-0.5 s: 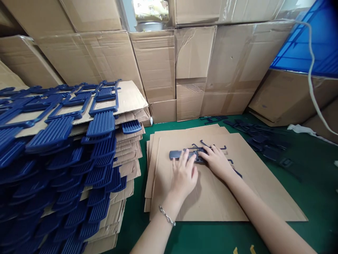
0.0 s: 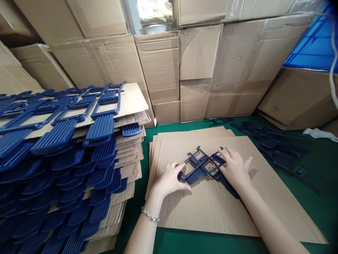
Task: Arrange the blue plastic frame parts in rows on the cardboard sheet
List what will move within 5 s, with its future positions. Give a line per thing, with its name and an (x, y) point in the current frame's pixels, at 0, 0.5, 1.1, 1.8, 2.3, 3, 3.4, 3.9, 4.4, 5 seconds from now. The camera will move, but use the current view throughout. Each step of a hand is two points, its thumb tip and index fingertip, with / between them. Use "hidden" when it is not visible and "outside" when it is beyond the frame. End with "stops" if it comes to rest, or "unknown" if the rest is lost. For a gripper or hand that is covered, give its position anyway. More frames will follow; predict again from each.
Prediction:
blue plastic frame part: (194, 173) (175, 160) (171, 153) (173, 155) (174, 155) (170, 155) stops
blue plastic frame part: (209, 162) (214, 163) (256, 181) (230, 168) (220, 178) (197, 175) (189, 166) (183, 158) stops
blue plastic frame part: (212, 171) (233, 164) (233, 164) (233, 164) (233, 164) (233, 164) (233, 164) (233, 164) (231, 162) (224, 151)
left hand: (191, 190)/(187, 165) (177, 167)/(168, 155) (169, 164)/(162, 150) (181, 170)/(169, 154) (190, 167)/(191, 162) (174, 166)/(172, 157) (175, 167)/(173, 157) (174, 169)/(173, 158) (181, 166)/(177, 155) (191, 174)/(180, 158)
right hand: (219, 160)/(219, 152) (215, 164)/(211, 162) (230, 162)/(222, 157) (217, 157)/(212, 159) (215, 162)/(212, 151) (194, 207)/(188, 178) (191, 193)/(186, 178) (185, 180)/(179, 169) (217, 168)/(213, 153) (227, 159)/(223, 148)

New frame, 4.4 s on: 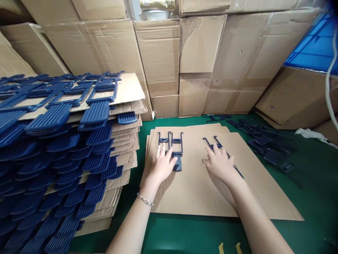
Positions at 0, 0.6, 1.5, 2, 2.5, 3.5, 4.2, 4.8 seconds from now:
blue plastic frame part: (222, 154) (217, 145) (197, 147) (191, 149) (191, 149) (192, 147) stops
blue plastic frame part: hidden hidden hidden hidden (270, 153) (224, 160) (215, 154) (214, 151)
left hand: (175, 157)/(172, 148) (184, 165)/(175, 151) (187, 171)/(178, 153) (186, 171)/(177, 153) unknown
right hand: (209, 161)/(207, 147) (219, 153)/(217, 143) (196, 158)/(193, 151) (235, 154)/(231, 145) (272, 158)/(269, 153) (191, 164)/(192, 156) (203, 159)/(196, 153) (208, 160)/(208, 151)

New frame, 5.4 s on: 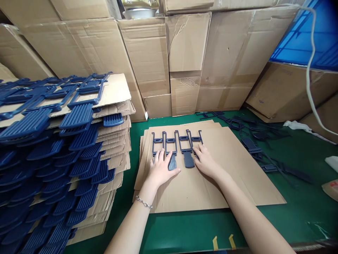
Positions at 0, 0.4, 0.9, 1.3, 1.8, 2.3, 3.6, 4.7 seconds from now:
blue plastic frame part: hidden hidden (265, 158) (274, 120) (184, 164) (179, 158) (218, 140) (213, 145)
blue plastic frame part: hidden (279, 165) (284, 168) (276, 127) (170, 173) (158, 164) (157, 166) (164, 184)
right hand: (195, 157)/(194, 147) (233, 149)/(234, 139) (263, 157)/(266, 157) (271, 136)/(272, 136) (186, 166)/(179, 164) (187, 166)/(186, 149) (218, 153)/(222, 146) (199, 150)/(194, 144)

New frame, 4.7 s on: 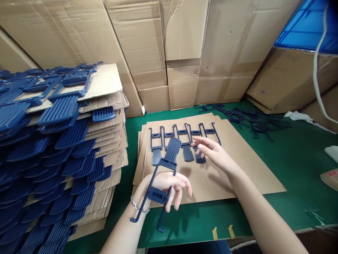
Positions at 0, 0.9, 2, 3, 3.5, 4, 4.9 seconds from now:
blue plastic frame part: (163, 180) (253, 130) (230, 140) (226, 138) stops
bunch of blue plastic frame parts: (257, 122) (257, 122) (257, 122) (253, 119) (251, 125) (253, 128) (257, 133)
left hand: (185, 187)/(190, 198) (174, 152)/(179, 155) (172, 152)/(176, 154) (172, 152)/(175, 154) (170, 150)/(173, 151) stops
right hand: (198, 145)/(193, 138) (252, 132)/(253, 125) (234, 154)/(237, 143) (253, 119)/(265, 116) (257, 125)/(259, 129) unknown

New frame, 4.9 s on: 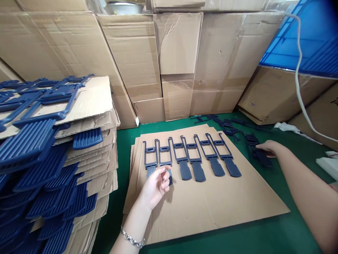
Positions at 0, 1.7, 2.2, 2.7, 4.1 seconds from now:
blue plastic frame part: hidden hidden outside (154, 227) (152, 213)
bunch of blue plastic frame parts: (255, 147) (296, 126) hidden hidden outside
left hand: (165, 168)/(169, 168) (179, 194)/(189, 198) outside outside/(139, 222) (158, 235)/(141, 211)
right hand: (255, 146)/(261, 149) (279, 118)/(278, 110) outside unknown

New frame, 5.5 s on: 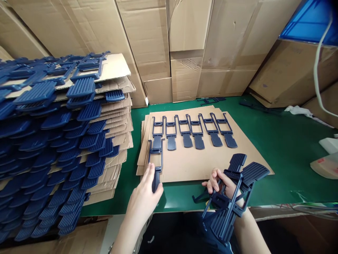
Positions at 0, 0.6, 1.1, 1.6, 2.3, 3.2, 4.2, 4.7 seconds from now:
blue plastic frame part: hidden hidden hidden (194, 230) (174, 166) (172, 166) (171, 162) (171, 162)
bunch of blue plastic frame parts: (232, 199) (233, 198) (228, 204) (241, 202) (258, 199) (253, 199) (248, 198) (210, 231)
left hand: (158, 181)/(152, 163) (157, 178)/(153, 161) (148, 182)/(145, 167) (174, 209)/(179, 210) (170, 206)/(171, 208) (179, 197)/(176, 204) (182, 204)/(189, 203) (185, 193)/(194, 215)
right hand: (217, 169)/(213, 177) (217, 170)/(212, 176) (204, 191)/(197, 197) unknown

